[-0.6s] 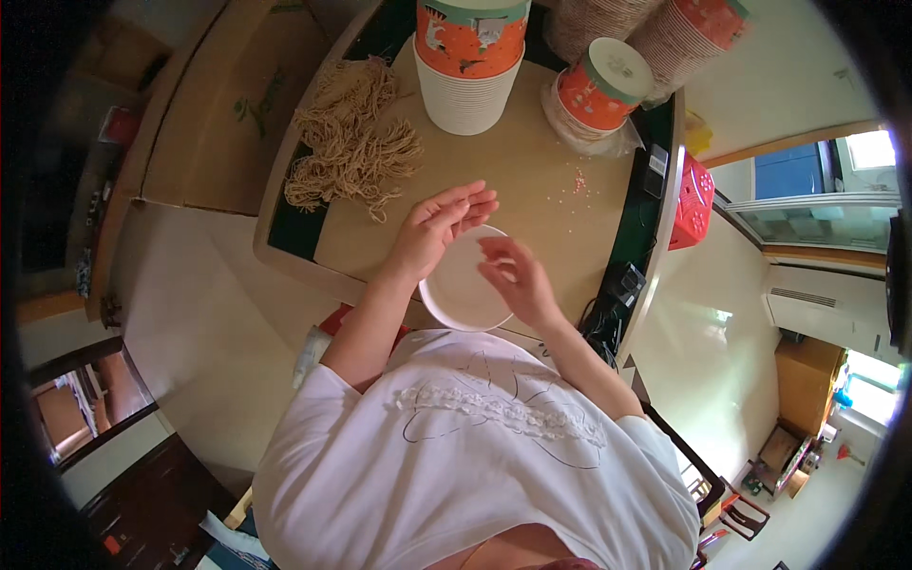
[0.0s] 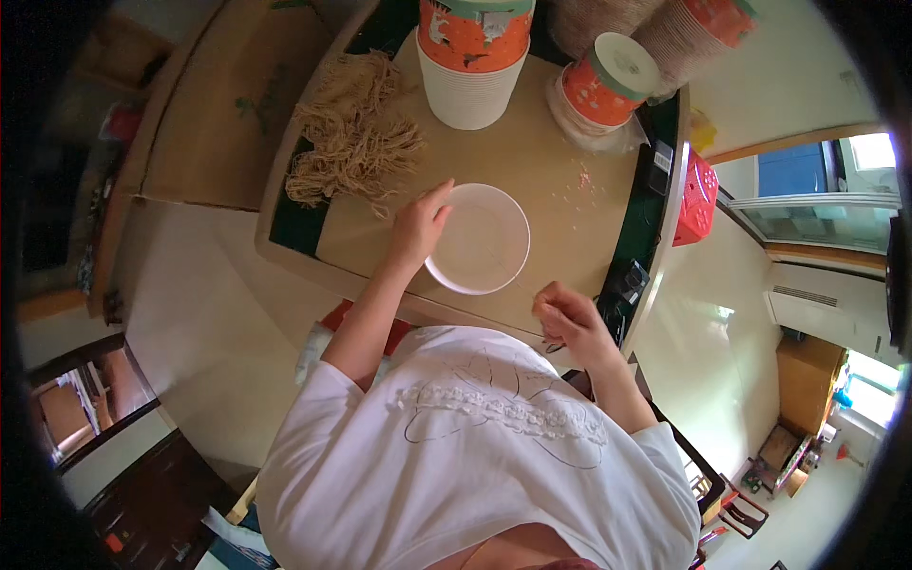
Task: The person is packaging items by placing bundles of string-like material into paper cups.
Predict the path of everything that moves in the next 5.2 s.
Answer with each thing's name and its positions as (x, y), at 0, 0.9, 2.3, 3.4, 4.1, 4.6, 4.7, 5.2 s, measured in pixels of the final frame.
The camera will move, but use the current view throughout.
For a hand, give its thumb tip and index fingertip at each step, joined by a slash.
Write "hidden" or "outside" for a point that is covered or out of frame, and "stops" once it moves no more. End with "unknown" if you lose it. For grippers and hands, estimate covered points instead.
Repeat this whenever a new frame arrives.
orange paper cup with white interior: (477, 238) (456, 273) (498, 229) (503, 206) (517, 198) (513, 199) (514, 200) (504, 207)
single piece of tan twine: hidden (458, 291) (506, 244) (509, 233) (524, 225) (536, 230) (537, 231) (537, 239)
left hand: (446, 205)/(449, 181) (424, 249)/(423, 244) (483, 254)/(494, 235) (507, 240)/(509, 223) (527, 230)/(533, 213) (527, 237)/(533, 222) (529, 239)/(534, 224) (530, 231)/(530, 231)
right hand: (541, 306)/(538, 314) (528, 334)/(527, 332) (508, 248)/(507, 252) (506, 240)/(505, 240) (546, 232)/(543, 232) (548, 237)/(550, 230) (549, 238)/(548, 229) (544, 246)/(548, 237)

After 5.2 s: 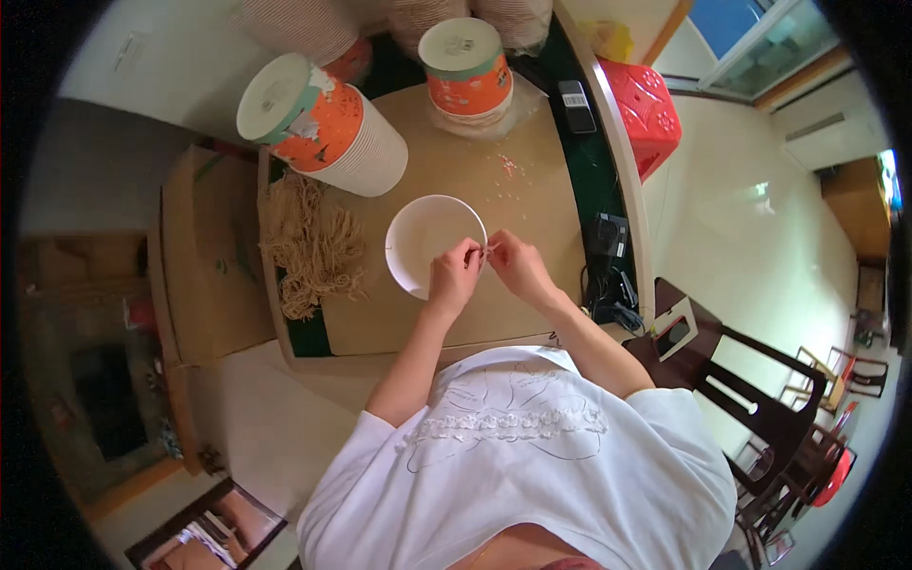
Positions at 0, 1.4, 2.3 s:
left hand: (474, 249)/(476, 249) (501, 247)/(502, 248) (506, 264)/(503, 265)
right hand: (494, 255)/(493, 245) (496, 243)/(497, 237) (482, 228)/(482, 224)

